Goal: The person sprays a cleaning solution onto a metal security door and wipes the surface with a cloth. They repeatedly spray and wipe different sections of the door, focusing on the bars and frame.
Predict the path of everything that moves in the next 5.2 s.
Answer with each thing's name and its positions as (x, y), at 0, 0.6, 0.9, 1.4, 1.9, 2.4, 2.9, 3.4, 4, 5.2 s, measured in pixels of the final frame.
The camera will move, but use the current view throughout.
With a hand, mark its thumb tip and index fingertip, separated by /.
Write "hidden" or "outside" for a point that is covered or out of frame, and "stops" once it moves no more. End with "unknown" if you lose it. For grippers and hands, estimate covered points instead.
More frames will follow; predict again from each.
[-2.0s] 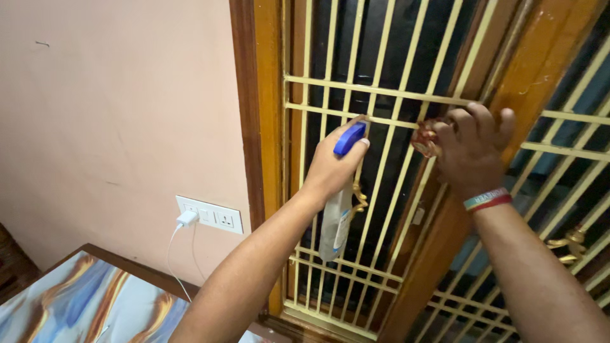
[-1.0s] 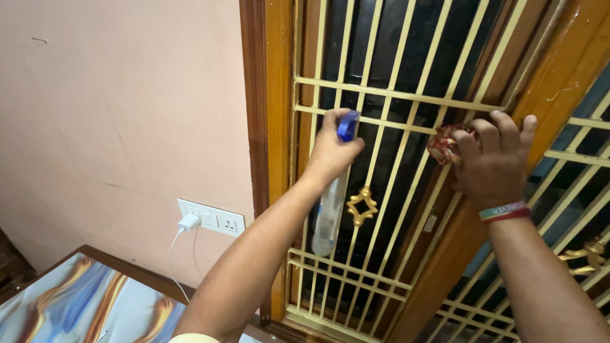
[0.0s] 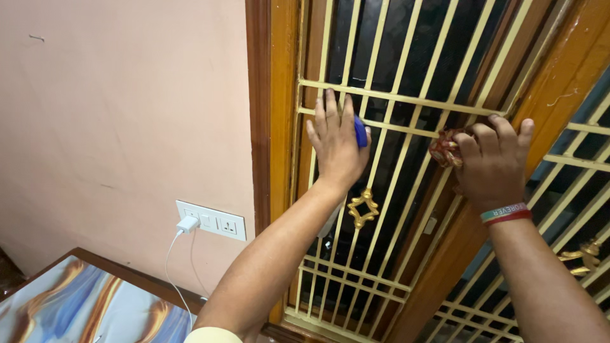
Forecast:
clear spray bottle with blue trigger: (338, 186) (333, 201) (359, 203) (365, 209) (338, 217) (322, 204) (312, 172) (317, 165) (317, 156) (337, 192)
red patterned cloth: (449, 148) (440, 149) (445, 142) (449, 132) (440, 124) (432, 116) (407, 102) (383, 97) (403, 98) (433, 107)
left hand: (366, 132)/(346, 96) (365, 129)/(341, 105) (412, 131)/(385, 109) (439, 171)/(420, 112) (382, 129)/(374, 97) (355, 149)/(354, 110) (343, 123)/(338, 90) (348, 96)/(346, 80) (338, 103)/(336, 71) (362, 126)/(370, 91)
right hand: (460, 144)/(465, 144) (456, 145)/(454, 146) (448, 147)/(456, 138) (451, 128)/(460, 116) (365, 119)/(367, 86) (433, 110)/(442, 94) (391, 124)/(394, 97) (376, 111)/(376, 91) (400, 113)/(393, 88) (430, 117)/(429, 96)

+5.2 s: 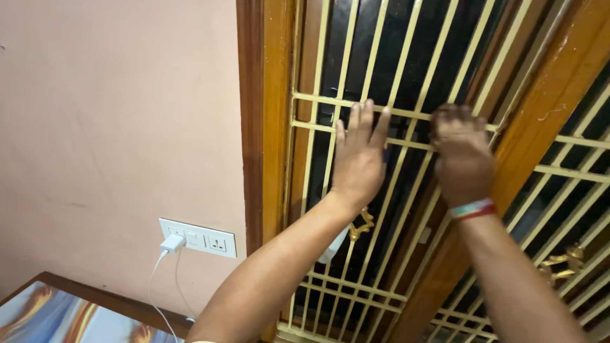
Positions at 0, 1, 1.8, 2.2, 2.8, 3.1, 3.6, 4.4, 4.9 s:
clear spray bottle with blue trigger: (351, 210) (320, 215) (308, 205) (298, 195) (310, 199) (316, 219) (313, 210) (336, 198) (365, 180)
red patterned cloth: (446, 122) (358, 103) (406, 149) (434, 146) (452, 158) (395, 140) (481, 137) (457, 125) (478, 103)
left hand: (375, 141)/(386, 107) (342, 145)/(348, 107) (344, 145)/(349, 112) (344, 153)/(349, 120) (355, 162)/(368, 129) (355, 159)/(362, 127) (351, 149)/(355, 119) (373, 137)/(388, 100) (411, 104)/(422, 61)
right hand: (443, 132)/(442, 111) (354, 118)/(345, 98) (365, 153)/(363, 130) (428, 159)/(423, 132) (449, 166)/(453, 139) (373, 156)/(370, 132) (479, 142)/(488, 121) (454, 133)/(453, 110) (473, 102)/(481, 75)

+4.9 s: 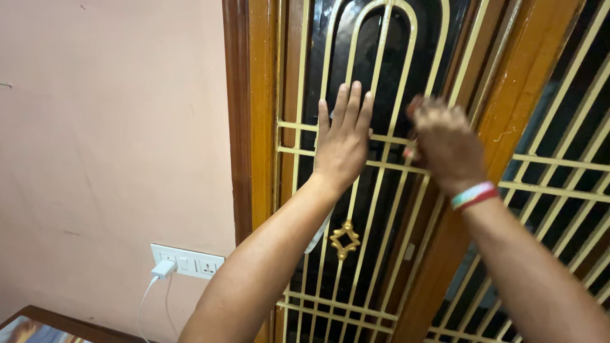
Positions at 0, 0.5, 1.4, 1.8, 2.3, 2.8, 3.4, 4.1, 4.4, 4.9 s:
clear spray bottle with blue trigger: (329, 195) (336, 198) (350, 183) (357, 145) (325, 150) (327, 149) (326, 133) (332, 136) (330, 140) (330, 154)
red patterned cloth: (418, 126) (420, 125) (370, 172) (385, 136) (402, 118) (399, 124) (406, 112) (407, 90) (407, 96) (412, 85)
left hand: (364, 128)/(368, 93) (373, 133)/(363, 98) (371, 114)/(354, 70) (373, 170)/(356, 115) (332, 150)/(316, 121) (346, 143)/(318, 119) (347, 123)/(322, 96) (352, 120)/(331, 90) (352, 126)/(331, 100) (353, 140)/(335, 121)
right hand: (415, 125)/(417, 103) (416, 140)/(420, 137) (345, 182)/(346, 173) (358, 139)/(356, 127) (396, 137)/(399, 128) (392, 133)/(403, 129) (403, 106)/(421, 121) (415, 90)/(422, 110) (408, 90)/(421, 116) (419, 85)/(428, 110)

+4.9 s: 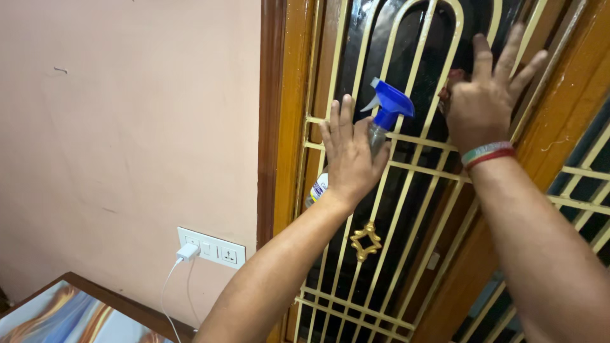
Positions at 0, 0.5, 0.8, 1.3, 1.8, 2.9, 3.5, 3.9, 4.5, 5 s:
clear spray bottle with blue trigger: (360, 155) (378, 148) (383, 145) (382, 143) (379, 151) (377, 154) (376, 159) (375, 159) (381, 141) (449, 182)
red patterned cloth: (454, 88) (456, 80) (449, 107) (489, 48) (459, 108) (447, 108) (457, 127) (513, 58) (522, 51) (522, 85)
left hand: (386, 142)/(368, 121) (399, 134)/(385, 110) (403, 131)/(388, 100) (403, 128)/(389, 101) (403, 134)/(388, 105) (401, 140)/(384, 109) (399, 143)/(382, 114) (396, 144)/(383, 117) (405, 122)/(392, 95) (491, 136)/(484, 95)
right hand: (462, 88)/(470, 114) (461, 82)/(462, 97) (458, 106)/(465, 112) (514, 35)/(514, 41) (481, 111)/(481, 130) (440, 120)/(449, 114) (442, 146)/(438, 135) (490, 76)/(490, 66) (512, 75)/(505, 60) (504, 102)/(500, 91)

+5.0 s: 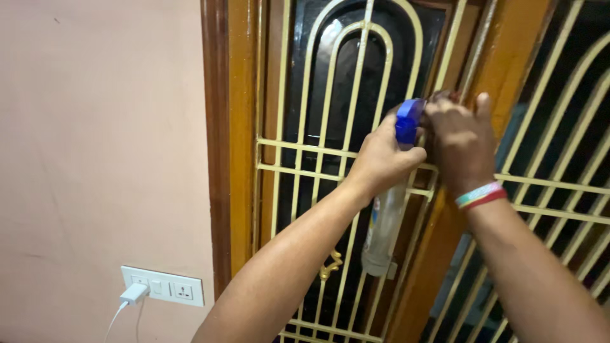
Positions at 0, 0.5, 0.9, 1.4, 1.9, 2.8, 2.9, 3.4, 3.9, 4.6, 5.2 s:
clear spray bottle with blue trigger: (391, 192) (391, 178) (363, 195) (354, 204) (352, 182) (318, 176) (311, 171) (283, 174) (274, 178) (282, 191) (301, 200)
red patterned cloth: (442, 103) (446, 95) (447, 44) (421, 131) (442, 58) (413, 122) (413, 132) (413, 126) (395, 64) (368, 135) (378, 137)
left hand: (421, 149)/(413, 113) (425, 131)/(420, 90) (392, 147)/(388, 107) (381, 161)/(375, 123) (370, 139)/(359, 93) (335, 133)/(328, 89) (336, 133)/(330, 92) (303, 133)/(292, 91) (303, 136)/(286, 103) (319, 157)/(312, 126) (320, 133)/(302, 107)
right hand: (430, 118)/(426, 108) (437, 114)/(434, 100) (468, 40)/(463, 47) (432, 134)/(431, 107) (442, 65)/(451, 63) (415, 102)/(415, 118) (407, 129)/(413, 144) (404, 133)/(417, 128) (404, 60)/(404, 57) (366, 135)/(374, 133) (380, 139)/(378, 132)

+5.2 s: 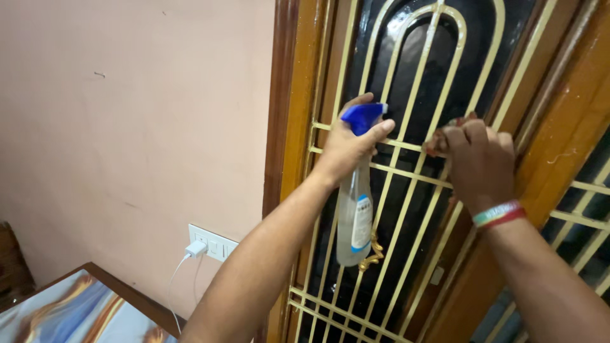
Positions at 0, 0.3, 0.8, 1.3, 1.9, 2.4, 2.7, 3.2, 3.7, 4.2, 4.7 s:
clear spray bottle with blue trigger: (356, 191) (339, 179) (360, 187) (358, 189) (339, 179) (333, 174) (334, 182) (332, 186) (332, 189) (337, 204) (341, 207)
red patterned cloth: (445, 138) (437, 147) (384, 205) (377, 206) (434, 117) (437, 108) (424, 135) (416, 137) (422, 140) (399, 136) (417, 135)
left hand: (386, 127)/(370, 101) (368, 126)/(363, 117) (383, 124)/(381, 129) (382, 128)/(379, 126) (382, 134)/(366, 100) (373, 131)/(367, 96) (372, 140)/(360, 107) (378, 145)/(361, 111) (381, 149)/(360, 114) (375, 151)/(354, 118) (377, 156)/(357, 125)
right hand: (447, 141)/(447, 133) (422, 152)/(425, 153) (393, 196)/(380, 191) (348, 206)/(358, 191) (454, 113)/(442, 103) (430, 114)/(434, 105) (417, 135)/(428, 129) (412, 138)/(414, 136) (412, 147)/(416, 145) (393, 151)/(388, 143) (402, 148)/(404, 144)

